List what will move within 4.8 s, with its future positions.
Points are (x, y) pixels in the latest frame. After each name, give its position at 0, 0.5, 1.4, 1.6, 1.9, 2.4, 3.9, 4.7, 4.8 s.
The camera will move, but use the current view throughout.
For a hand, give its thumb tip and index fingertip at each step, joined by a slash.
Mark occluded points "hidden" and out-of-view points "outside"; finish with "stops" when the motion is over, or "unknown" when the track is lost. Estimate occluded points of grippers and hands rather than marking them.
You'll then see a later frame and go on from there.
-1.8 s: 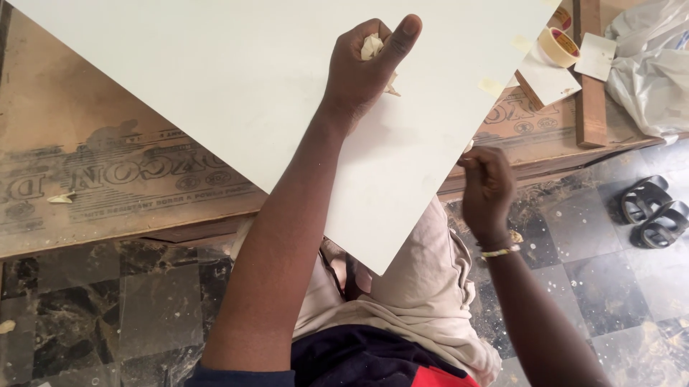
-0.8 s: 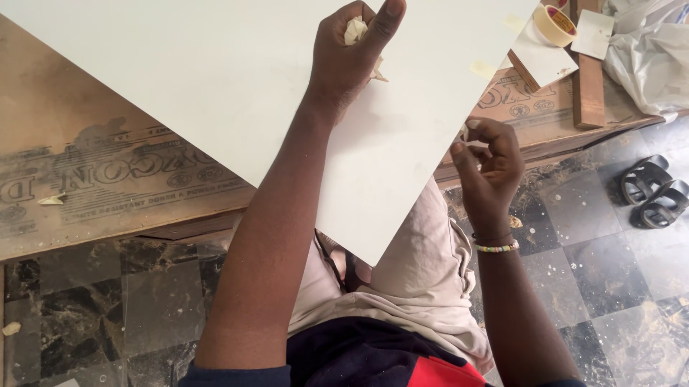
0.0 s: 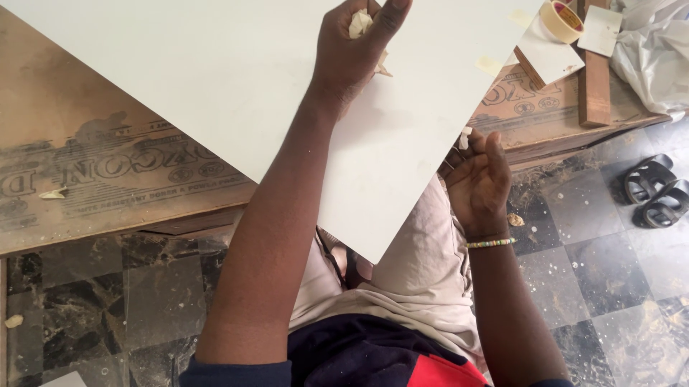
large white laminated board: (291, 73) (291, 73) (291, 73) (291, 73) (291, 73) (291, 73) (272, 128) (277, 120) (277, 120)
crumpled wad of masking tape: (361, 24) (360, 26) (380, 34) (376, 28) (374, 22) (374, 26) (206, 100) stops
strip of masking tape: (464, 138) (448, 111) (416, 55) (401, 62) hidden hidden hidden hidden hidden
left hand: (400, 4)/(376, 40) (400, 5)/(377, 41) (415, 16)/(414, 37) (410, 9)/(399, 42) (401, 2)/(395, 34) (406, 6)/(391, 40) (253, 97)/(234, 100) (240, 91)/(230, 102) (239, 91)/(230, 102)
right hand: (493, 133)/(466, 132) (455, 126)/(445, 122) (410, 48)/(414, 44) (401, 69)/(399, 47) (443, 92)/(440, 86) (500, 118)/(514, 133) (338, 250)/(354, 178) (377, 194)/(383, 191) (394, 209)/(400, 211)

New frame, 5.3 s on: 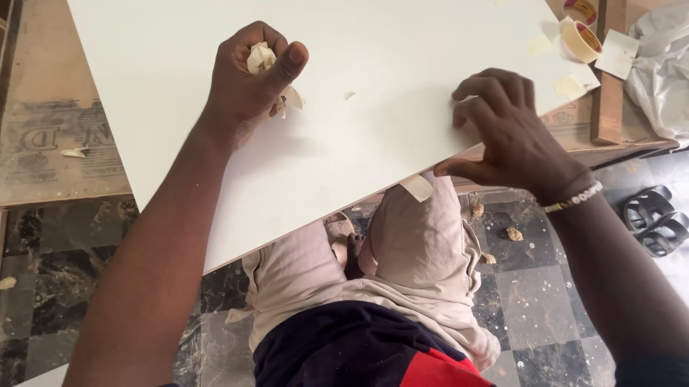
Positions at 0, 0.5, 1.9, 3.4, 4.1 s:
strip of masking tape: (466, 137) (469, 139) (477, 149) stops
right hand: (437, 177)/(465, 123) (457, 164)/(480, 138) (497, 147)/(536, 96) (544, 114)/(553, 88) (504, 121)/(502, 125)

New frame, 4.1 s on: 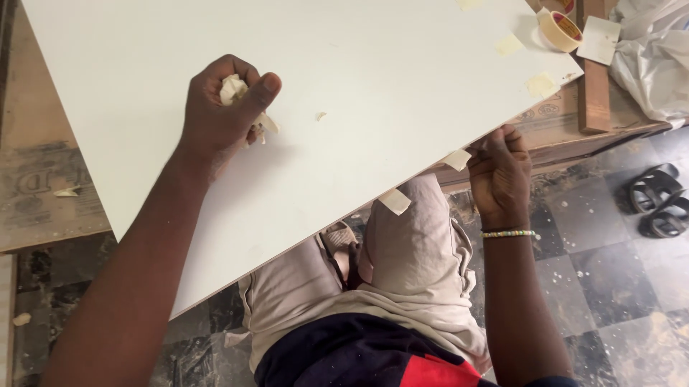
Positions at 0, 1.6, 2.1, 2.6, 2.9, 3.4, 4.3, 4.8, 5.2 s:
large white laminated board: (296, 108) (296, 108) (296, 108) (296, 108) (296, 108) (288, 76) (287, 66) (246, 99) (242, 109)
crumpled wad of masking tape: (234, 89) hidden (435, 21) (420, 13) (419, 7) (412, 21) (182, 82) (139, 74) (100, 92)
strip of masking tape: (395, 200) (412, 177) (461, 166) hidden hidden hidden hidden hidden hidden
right hand: (496, 129)/(495, 133) (454, 162)/(444, 169) (451, 171)/(449, 173) (463, 11)/(473, 18) (483, 37)/(479, 11) (505, 62)/(526, 71) (184, 370)/(201, 268) (179, 342)/(183, 299) (141, 306)/(143, 238)

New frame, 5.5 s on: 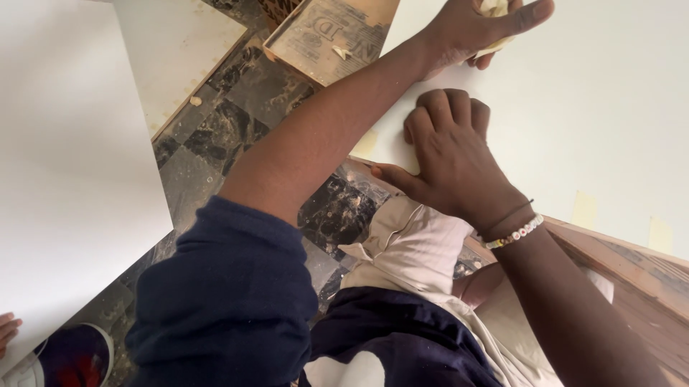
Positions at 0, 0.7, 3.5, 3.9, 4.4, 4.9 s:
large white laminated board: (560, 108) (562, 104) (650, 136) stops
crumpled wad of masking tape: (492, 6) outside hidden (578, 66) stops
left hand: (551, 13)/(509, 30) (522, 8)/(498, 11) unknown
right hand: (371, 167)/(416, 126) (395, 165)/(362, 106) (421, 174)/(474, 133) (426, 176)/(479, 143) (425, 167)/(481, 152) (442, 181)/(492, 140)

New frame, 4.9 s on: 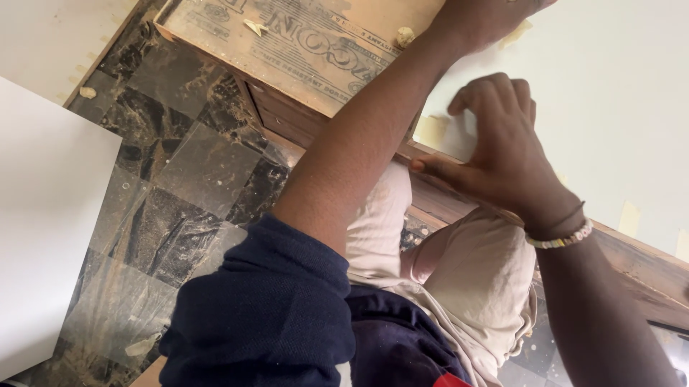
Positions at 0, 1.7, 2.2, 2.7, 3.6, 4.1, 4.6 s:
crumpled wad of masking tape: (516, 31) hidden outside (518, 2) outside outside outside
strip of masking tape: hidden hidden (490, 157) (490, 157) hidden hidden (433, 146)
right hand: (414, 158)/(460, 111) (441, 146)/(456, 138) (397, 118)/(403, 117) (381, 251)/(385, 238) (410, 148)/(440, 110) (372, 133)/(416, 105) (453, 146)/(455, 148)

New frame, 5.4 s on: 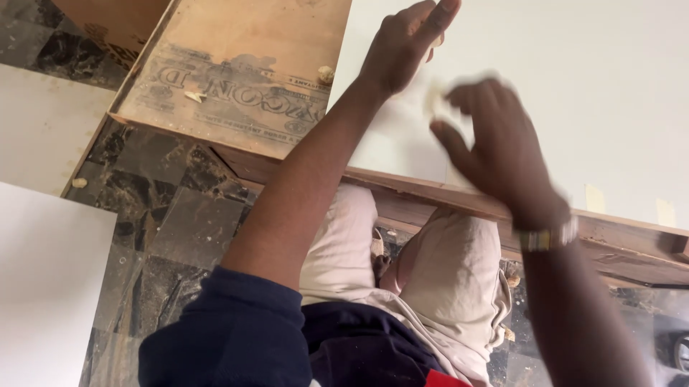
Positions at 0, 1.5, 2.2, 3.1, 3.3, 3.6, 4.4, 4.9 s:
large white laminated board: (538, 86) (538, 86) (571, 104) (561, 110) (564, 117) stops
crumpled wad of masking tape: hidden (427, 26) (432, 32) (481, 44) (467, 64) (448, 92) (438, 95) (442, 95)
strip of masking tape: hidden (464, 180) (470, 194) stops
strip of masking tape: hidden hidden hidden (545, 188) (549, 187) (555, 185) (537, 214) (537, 214)
left hand: (460, 12)/(428, 46) (459, 29)/(438, 25) (462, 36)/(440, 32) (514, 47)/(498, 34) unknown
right hand: (430, 136)/(442, 125) (465, 175)/(469, 176) (497, 210)/(538, 170) (529, 192)/(555, 183) (545, 181)/(549, 181) (554, 170)/(557, 167) (565, 241)/(576, 245) (547, 220)/(588, 196)

